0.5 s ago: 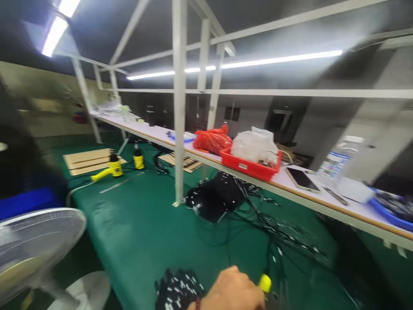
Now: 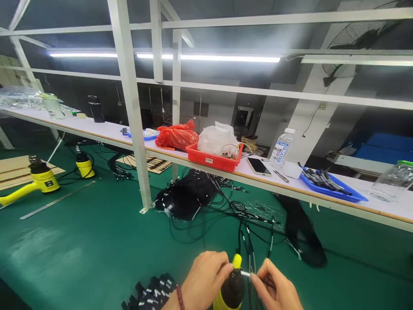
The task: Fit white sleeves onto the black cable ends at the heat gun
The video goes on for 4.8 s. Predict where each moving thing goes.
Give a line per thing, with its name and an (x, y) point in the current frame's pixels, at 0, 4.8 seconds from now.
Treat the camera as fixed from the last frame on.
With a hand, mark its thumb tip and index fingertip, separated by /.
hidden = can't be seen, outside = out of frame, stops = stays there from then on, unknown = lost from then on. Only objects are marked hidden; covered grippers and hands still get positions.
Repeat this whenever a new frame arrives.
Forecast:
left hand: (229, 264)/(226, 279) (231, 280)/(229, 290)

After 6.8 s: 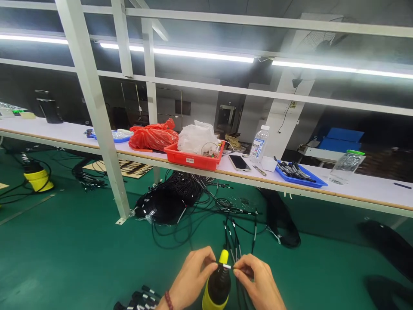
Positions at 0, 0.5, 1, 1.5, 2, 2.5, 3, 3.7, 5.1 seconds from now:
left hand: (216, 263)/(215, 270) (216, 261)/(215, 270) (215, 258)/(212, 273) (212, 255)/(210, 270) (216, 256)/(212, 270) (217, 254)/(207, 283) (217, 260)/(216, 269) (217, 260)/(218, 266) unknown
right hand: (237, 268)/(236, 276) (237, 267)/(237, 278) (237, 266)/(240, 283) (234, 264)/(236, 282) (234, 266)/(238, 281) (237, 263)/(240, 288) (235, 262)/(241, 278) (235, 262)/(236, 275) unknown

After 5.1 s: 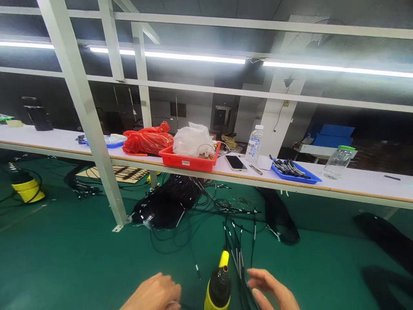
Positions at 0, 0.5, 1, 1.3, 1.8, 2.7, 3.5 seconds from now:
black cable with white sleeve: hidden (225, 282) (227, 272) (228, 269) (227, 268) (225, 266) (225, 270)

